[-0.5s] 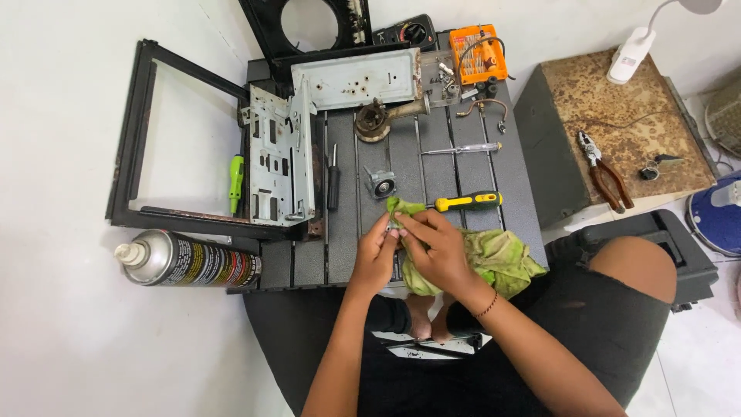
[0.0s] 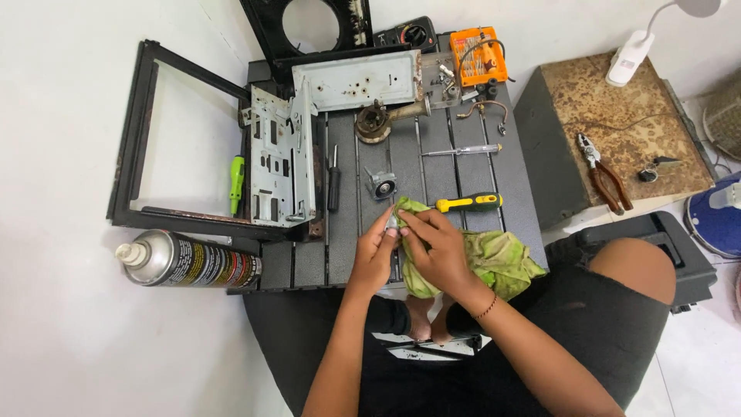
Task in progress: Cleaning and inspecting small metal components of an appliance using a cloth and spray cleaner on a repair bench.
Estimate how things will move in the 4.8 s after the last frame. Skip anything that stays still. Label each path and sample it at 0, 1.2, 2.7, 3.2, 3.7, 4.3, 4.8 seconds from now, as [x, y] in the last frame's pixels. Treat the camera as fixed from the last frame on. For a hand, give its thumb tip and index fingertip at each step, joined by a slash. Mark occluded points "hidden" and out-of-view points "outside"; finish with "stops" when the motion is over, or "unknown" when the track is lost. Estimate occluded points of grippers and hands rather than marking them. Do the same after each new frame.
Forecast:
left hand: [391, 228]/[395, 204] [393, 234]/[404, 216] [406, 234]/[401, 209] [407, 238]/[403, 212] [405, 234]/[410, 215] [409, 234]/[410, 214] [406, 235]/[412, 221]
right hand: [406, 225]/[398, 211] [399, 228]/[394, 222] [415, 213]/[407, 207] [408, 227]/[404, 222] [404, 230]/[403, 229] [415, 218]/[408, 219] [408, 224]/[403, 224]

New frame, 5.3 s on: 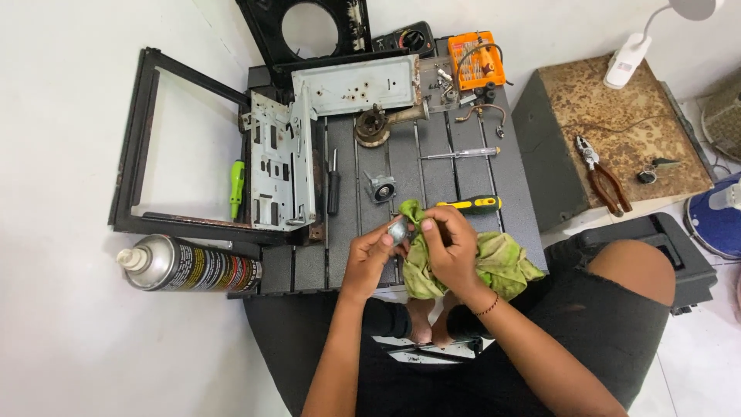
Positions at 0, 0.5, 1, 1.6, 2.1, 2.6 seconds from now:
left hand: [389, 236]/[400, 217] [398, 234]/[410, 239] [404, 240]/[413, 237] [398, 235]/[411, 232] [397, 236]/[408, 245] [404, 235]/[404, 250]
right hand: [430, 214]/[421, 214] [409, 226]/[406, 223] stops

